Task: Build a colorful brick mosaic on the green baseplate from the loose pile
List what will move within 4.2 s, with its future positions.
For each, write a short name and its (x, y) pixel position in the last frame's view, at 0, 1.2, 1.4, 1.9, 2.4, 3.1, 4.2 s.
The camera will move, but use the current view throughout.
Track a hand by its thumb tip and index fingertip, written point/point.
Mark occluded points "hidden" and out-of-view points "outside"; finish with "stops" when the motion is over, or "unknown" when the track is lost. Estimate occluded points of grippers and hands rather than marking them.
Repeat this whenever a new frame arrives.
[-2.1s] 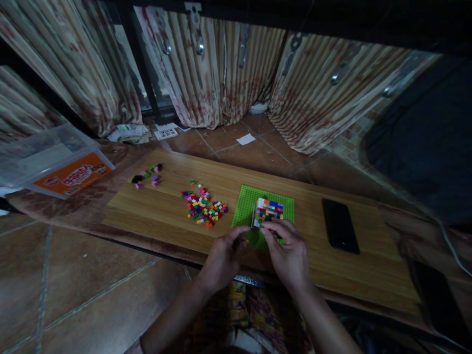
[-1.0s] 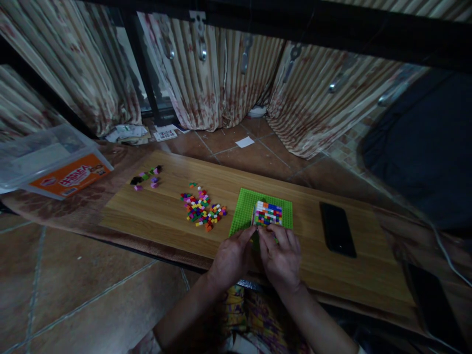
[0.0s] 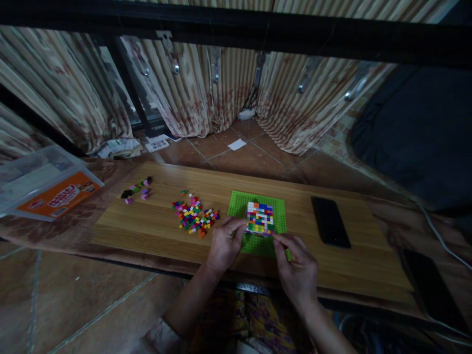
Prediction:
left hand: (247, 227)/(253, 224) (250, 221)/(249, 219) (251, 222)/(250, 220) (212, 245)/(214, 240) (196, 249)/(201, 241) (195, 238)/(197, 237) (244, 240)/(250, 227)
right hand: (278, 243)/(271, 236) (277, 235)/(271, 230) (277, 236)/(271, 231) (272, 252)/(267, 247) (210, 230)/(204, 228) (211, 236)/(207, 236) (250, 229)/(244, 230)

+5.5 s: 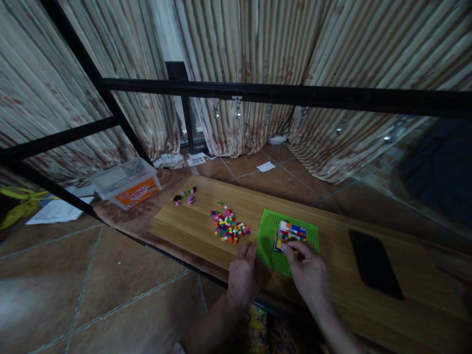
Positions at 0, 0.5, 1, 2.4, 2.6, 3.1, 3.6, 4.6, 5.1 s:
pile of loose colorful bricks: (230, 226) (225, 218) (217, 212) (214, 216) (210, 218) (219, 229) (228, 231) stops
left hand: (257, 260)/(263, 243) (248, 226)/(249, 219) (231, 217)/(230, 210) (210, 223)/(203, 206) (210, 222)/(206, 207) (221, 234)/(224, 217) (215, 222)/(211, 207) (219, 221)/(219, 209) (221, 221)/(220, 209)
right hand: (285, 246)/(285, 249) (317, 280)/(314, 282) (312, 258)/(315, 247) (218, 200)/(216, 195) (209, 212)/(206, 206) (221, 229)/(217, 220) (248, 235)/(240, 225) (239, 222)/(233, 219) (300, 217)/(293, 215)

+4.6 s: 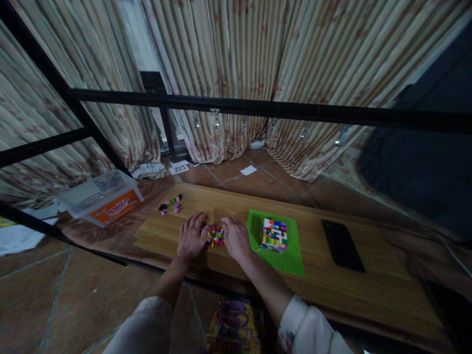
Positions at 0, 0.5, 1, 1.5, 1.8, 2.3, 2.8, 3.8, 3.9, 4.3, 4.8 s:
right hand: (226, 226)/(220, 224) (280, 214)/(274, 214) (270, 218)/(265, 217) (269, 217)/(264, 219) (268, 218)/(263, 219) (271, 217)/(266, 213) (212, 218)/(208, 219) (278, 222)/(275, 221) (274, 218)/(273, 217) (270, 219)/(270, 216) (268, 219)/(269, 216)

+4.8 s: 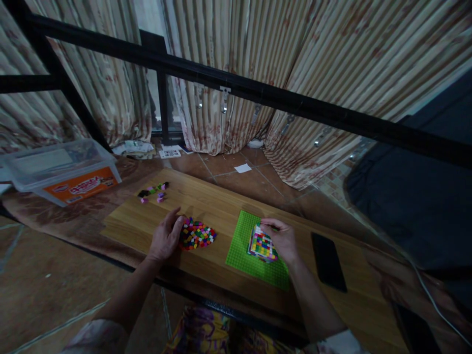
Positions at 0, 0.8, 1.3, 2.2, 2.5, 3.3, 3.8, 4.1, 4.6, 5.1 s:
right hand: (261, 225)/(261, 222) (267, 224)/(264, 219) (258, 222)/(257, 226) (278, 247)/(268, 243) (221, 247)/(212, 243) (242, 245)/(234, 243) (269, 224)/(264, 224) (266, 225)/(261, 226) stops

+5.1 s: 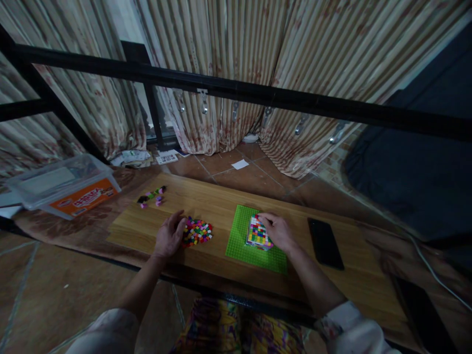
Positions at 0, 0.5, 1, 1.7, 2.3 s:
right hand: (260, 218)/(255, 218) (260, 208)/(255, 213) (253, 213)/(254, 222) (215, 243)/(209, 239) (218, 240)/(213, 232)

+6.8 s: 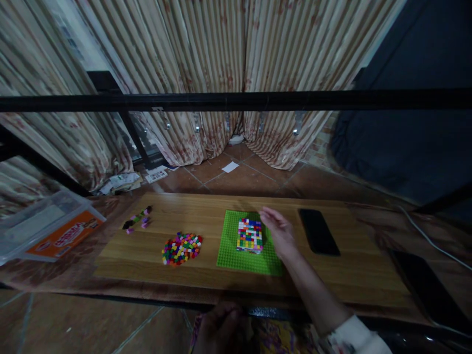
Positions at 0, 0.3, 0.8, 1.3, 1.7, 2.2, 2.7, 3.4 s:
right hand: (261, 220)/(261, 213) (259, 267)/(252, 263) (256, 275)/(244, 271) (263, 227)/(259, 224) (251, 224)/(251, 220) (250, 226)/(249, 219) (253, 223)/(251, 220) (264, 220)/(261, 218)

